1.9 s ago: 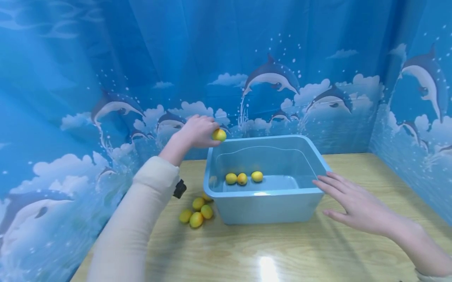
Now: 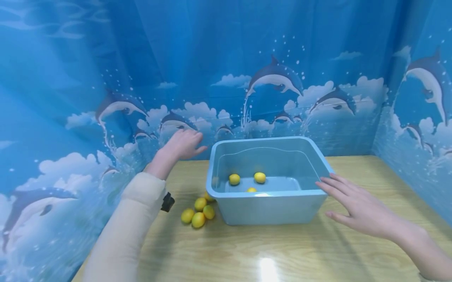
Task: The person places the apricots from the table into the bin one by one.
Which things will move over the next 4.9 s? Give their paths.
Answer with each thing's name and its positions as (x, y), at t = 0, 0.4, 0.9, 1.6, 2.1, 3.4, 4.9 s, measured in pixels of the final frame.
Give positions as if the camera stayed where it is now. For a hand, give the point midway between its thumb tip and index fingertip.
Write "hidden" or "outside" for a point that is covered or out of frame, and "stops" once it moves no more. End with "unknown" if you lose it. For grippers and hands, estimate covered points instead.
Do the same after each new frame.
yellow apricot: (210, 197) (210, 197) (210, 197) (210, 198) hidden (197, 174) (225, 137)
left hand: (202, 147) (195, 160) (203, 178) (209, 190) (214, 194) (196, 178) (223, 140)

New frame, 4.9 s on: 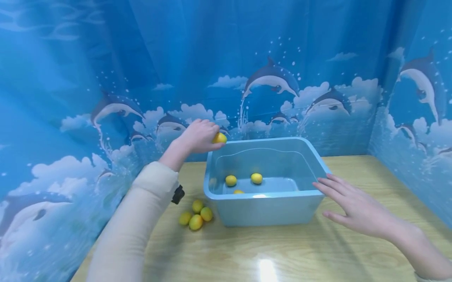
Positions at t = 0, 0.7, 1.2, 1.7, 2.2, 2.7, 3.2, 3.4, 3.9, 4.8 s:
yellow apricot: (220, 139) (235, 152) (275, 181) (275, 181) hidden hidden hidden hidden hidden hidden
yellow apricot: (185, 219) (185, 219) (185, 219) (185, 219) (185, 219) (185, 219) (184, 218) (184, 218) (180, 210) (183, 181)
left hand: (219, 141) (232, 141) (222, 141) (198, 156) (189, 180) (187, 210) (188, 219) (187, 219) (184, 212) (187, 186)

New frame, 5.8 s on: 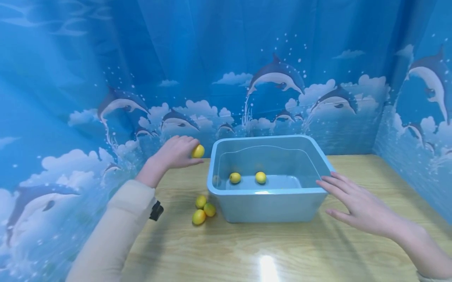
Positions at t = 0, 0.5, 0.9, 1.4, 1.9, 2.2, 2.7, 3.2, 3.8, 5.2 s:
yellow apricot: (198, 151) (207, 144) (218, 142) (232, 136) (242, 136) (245, 148) (257, 181) stops
left hand: (200, 156) (210, 150) (219, 147) (232, 142) (242, 141) (245, 137) (230, 138) (204, 152) (194, 178) (203, 202)

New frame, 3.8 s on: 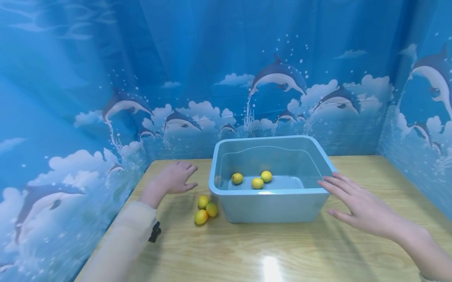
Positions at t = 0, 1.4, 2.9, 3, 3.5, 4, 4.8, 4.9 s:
yellow apricot: (203, 202) (204, 201) (190, 163) (191, 159) (207, 145) (225, 147) (239, 134) (240, 135)
left hand: (196, 178) (205, 202) (190, 166) (191, 162) (207, 148) (224, 150) (238, 137) (239, 136)

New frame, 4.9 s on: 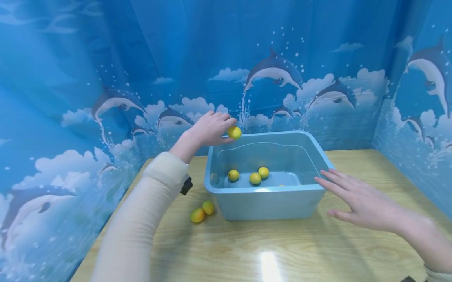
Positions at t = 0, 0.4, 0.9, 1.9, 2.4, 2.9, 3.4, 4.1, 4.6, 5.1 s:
yellow apricot: (234, 133) (237, 182) stops
yellow apricot: (208, 208) (208, 208) (208, 208) (208, 208) (208, 208) (207, 209) (204, 201) (192, 180) (189, 161) (196, 146)
left hand: (235, 134) (227, 132) (198, 151) (202, 200) (205, 209) (208, 211) (203, 203) (192, 183) (188, 164) (195, 148)

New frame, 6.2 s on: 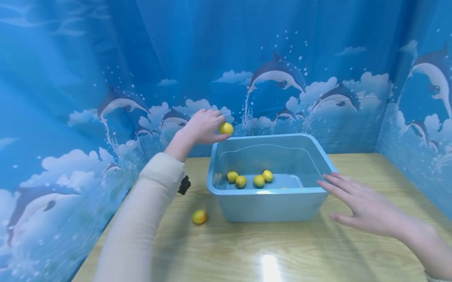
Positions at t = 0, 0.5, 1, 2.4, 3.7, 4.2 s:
yellow apricot: (226, 129) (239, 157) hidden hidden hidden hidden
yellow-orange apricot: (199, 217) (199, 217) (199, 217) (199, 217) (198, 205) (194, 186)
left hand: (226, 133) (234, 133) (220, 135) (198, 210) (198, 208) (194, 189)

